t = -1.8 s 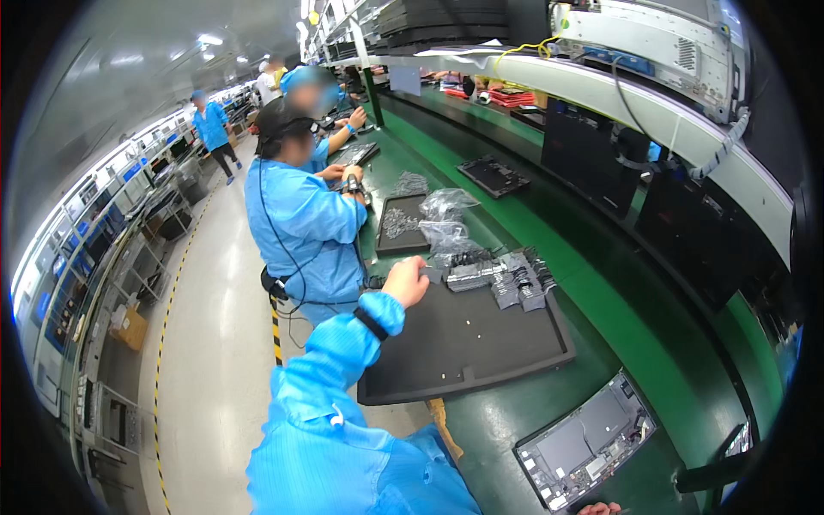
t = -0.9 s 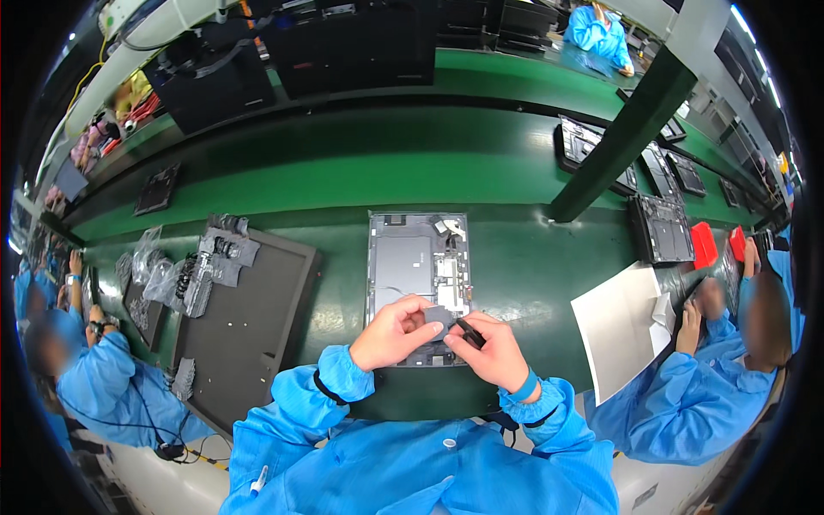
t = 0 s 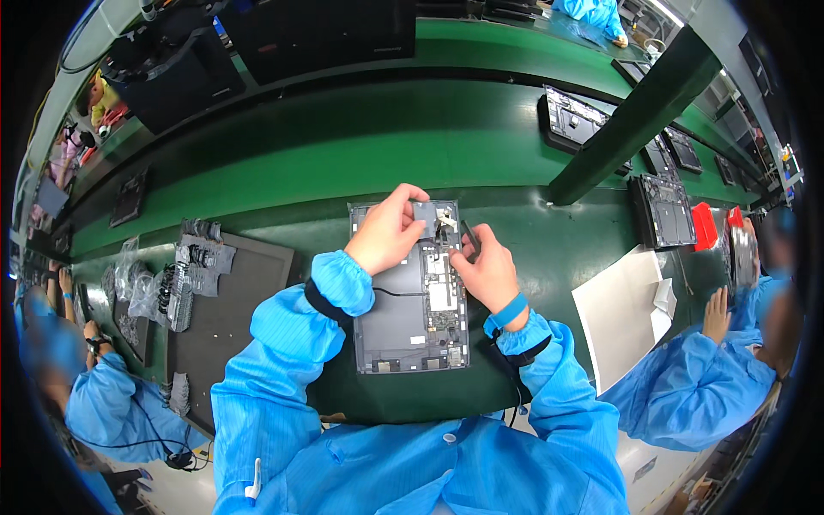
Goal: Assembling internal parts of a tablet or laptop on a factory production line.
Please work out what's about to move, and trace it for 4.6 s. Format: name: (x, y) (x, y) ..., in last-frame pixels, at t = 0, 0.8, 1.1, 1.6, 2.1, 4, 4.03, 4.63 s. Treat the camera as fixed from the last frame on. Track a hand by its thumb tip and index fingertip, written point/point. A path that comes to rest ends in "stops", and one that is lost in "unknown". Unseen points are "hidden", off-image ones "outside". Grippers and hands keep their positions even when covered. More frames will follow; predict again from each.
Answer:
black tweezers: (470, 237) (491, 261) (490, 262) (490, 260) (492, 257) (496, 247) stops
small component with gray foil flap: (424, 216) (441, 229) stops
left hand: (420, 226)/(423, 202) (436, 270)/(438, 263) (436, 271)/(439, 264) (439, 271)/(438, 265) (442, 270)/(439, 262) (442, 267)/(440, 259) (442, 267)/(441, 259) (435, 257)/(454, 249)
right hand: (456, 248)/(467, 238) (479, 258)/(474, 256) (478, 258)/(475, 255) (479, 255)/(477, 254) (480, 252)/(479, 250) (480, 242)/(484, 240) stops

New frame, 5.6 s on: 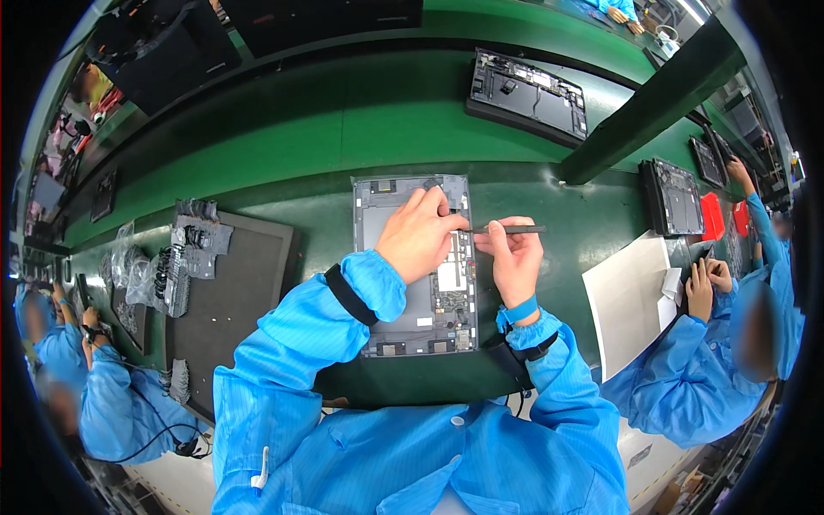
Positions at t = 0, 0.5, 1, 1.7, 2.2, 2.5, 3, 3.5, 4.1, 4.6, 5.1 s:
open gray tablet chassis: (415, 268) (415, 268) (415, 268) (415, 268) (415, 268) (415, 268) (396, 211) (271, 118) (245, 132) stops
open gray tablet chassis: (528, 95) (528, 95) (528, 95) (528, 95) (528, 95) (528, 95) (528, 95) (528, 95) (485, 86) (457, 216) (439, 287)
black tweezers: (506, 230) (506, 230) (506, 230) (502, 238) (481, 234) (484, 234) (492, 235) (495, 335) (493, 339) (578, 319) (507, 347)
left hand: (444, 234)/(462, 225) (445, 235)/(463, 225) (445, 235)/(463, 224) (443, 235)/(461, 223) (446, 239)/(462, 223) (403, 210)/(407, 193) (347, 192)/(336, 178) (270, 125)/(250, 123) (401, 81)/(393, 82) (391, 122)/(398, 121) (428, 249)/(427, 240)

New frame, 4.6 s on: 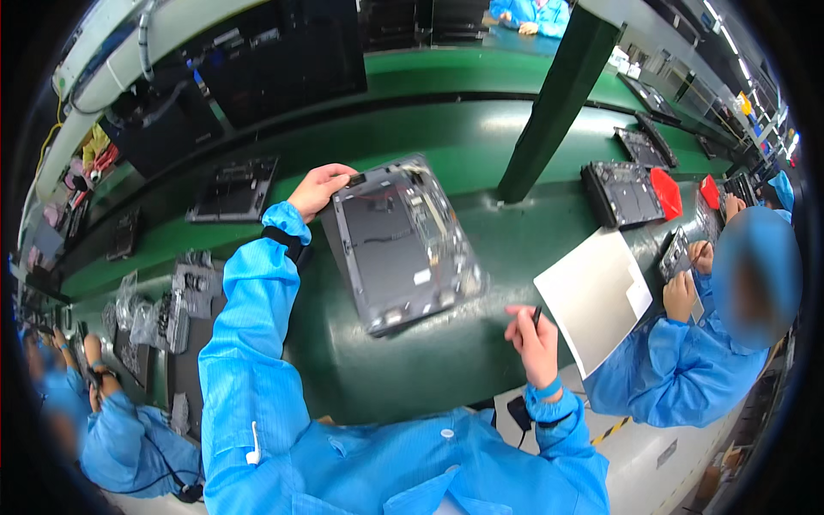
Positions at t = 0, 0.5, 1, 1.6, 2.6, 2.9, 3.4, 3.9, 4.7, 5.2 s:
open gray tablet chassis: (404, 245) (398, 308) stops
black tweezers: (536, 319) (469, 354) (463, 348) (450, 352) (455, 362) (446, 367) (454, 363) (472, 349) (474, 356) (463, 349)
left hand: (348, 176)/(355, 175) (381, 274)/(380, 267) (430, 352)/(438, 338) (433, 364)/(433, 359) (428, 359)/(427, 351) (412, 375)/(424, 357) (418, 385)/(429, 355) (416, 386)/(433, 356) (424, 379)/(439, 352) (425, 387)/(424, 353)
right hand: (518, 313)/(504, 313) (465, 355)/(458, 342) (462, 354)/(455, 338) (456, 351)/(443, 342) (444, 363)/(440, 351) (451, 364)/(443, 351) (448, 364)/(443, 352) (454, 351)/(452, 343) (464, 356)/(466, 346) (470, 352)/(466, 343)

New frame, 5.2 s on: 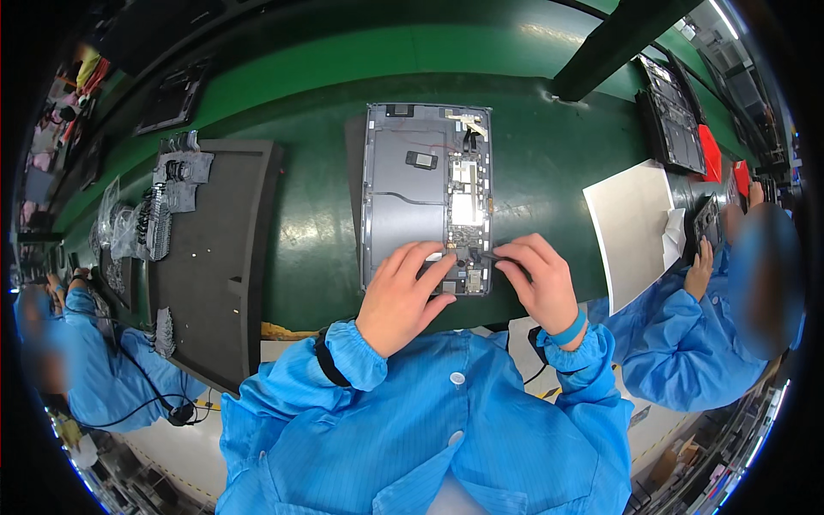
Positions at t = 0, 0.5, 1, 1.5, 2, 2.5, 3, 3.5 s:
black tweezers: (500, 257) (497, 258) (499, 258) (519, 248) (536, 239) (526, 239) (522, 234) (491, 168)
left hand: (448, 299)/(454, 257) (448, 299)/(452, 260) (449, 298)/(454, 258) (451, 298)/(456, 258) (345, 269)/(342, 250) (188, 205)/(182, 202) (170, 202)/(169, 202) (198, 213)/(189, 203)
right hand: (506, 263)/(504, 251) (497, 265)/(486, 254) (492, 264)/(487, 256) (496, 271)/(484, 258) (530, 244)/(529, 234) (528, 242)/(525, 236) (522, 237)/(519, 225) (483, 170)/(486, 161)

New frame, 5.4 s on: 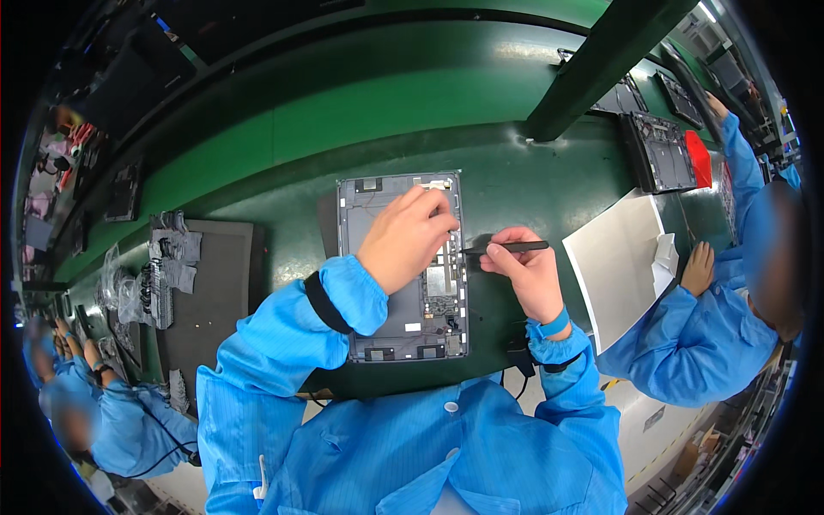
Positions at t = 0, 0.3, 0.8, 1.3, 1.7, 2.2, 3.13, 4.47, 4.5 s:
black tweezers: (507, 247) (500, 249) (505, 239) (502, 235) stops
left hand: (439, 242)/(452, 227) (435, 241)/(444, 231) (431, 240)/(441, 230) (447, 251)/(446, 243) (442, 246)/(442, 235) unknown
right hand: (500, 237)/(494, 239) (484, 250)/(489, 239) (489, 235)/(486, 235) (487, 231)/(483, 232) (487, 226)/(487, 225) (485, 222)/(487, 220) stops

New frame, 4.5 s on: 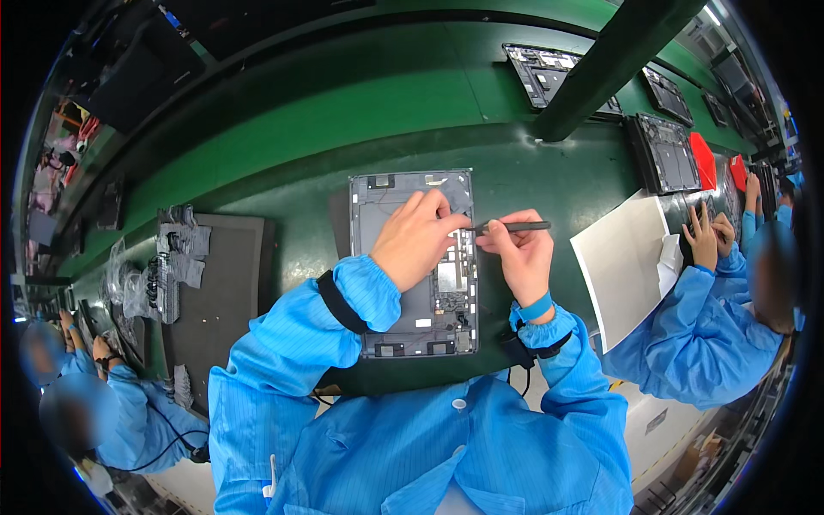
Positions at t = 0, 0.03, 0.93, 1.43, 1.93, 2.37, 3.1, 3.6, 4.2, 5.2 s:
open gray tablet chassis: (413, 264) (413, 264) (413, 264) (413, 264) (413, 264) (401, 260) (253, 110) (230, 120) stops
open gray tablet chassis: (560, 81) (560, 81) (560, 81) (560, 81) (560, 81) (560, 81) (560, 81) (530, 68) (415, 148) (413, 262)
black tweezers: (512, 227) (512, 227) (512, 226) (493, 231) (477, 229) (458, 255) (481, 296) (483, 297) (545, 292) (478, 325)
small component with gray foil flap: (455, 200) (454, 200) (457, 198) (458, 195) (457, 194) (432, 184) hidden hidden hidden hidden
left hand: (448, 243)/(465, 224) (448, 242)/(465, 224) (450, 241)/(465, 221) (450, 240)/(466, 220) (449, 239)/(465, 219) (358, 256)/(334, 233) (247, 126)/(232, 137) (458, 71)/(440, 78) (319, 104)/(322, 105) (443, 330)/(451, 316)
right hand: (491, 222)/(500, 220) (491, 222)/(500, 221) (495, 221)/(500, 221) (487, 238)/(488, 231) (482, 234)/(479, 228) (449, 263)/(454, 226) (472, 295)/(466, 290) (474, 297)/(468, 288) (526, 287)/(513, 286) (477, 320)/(470, 312)

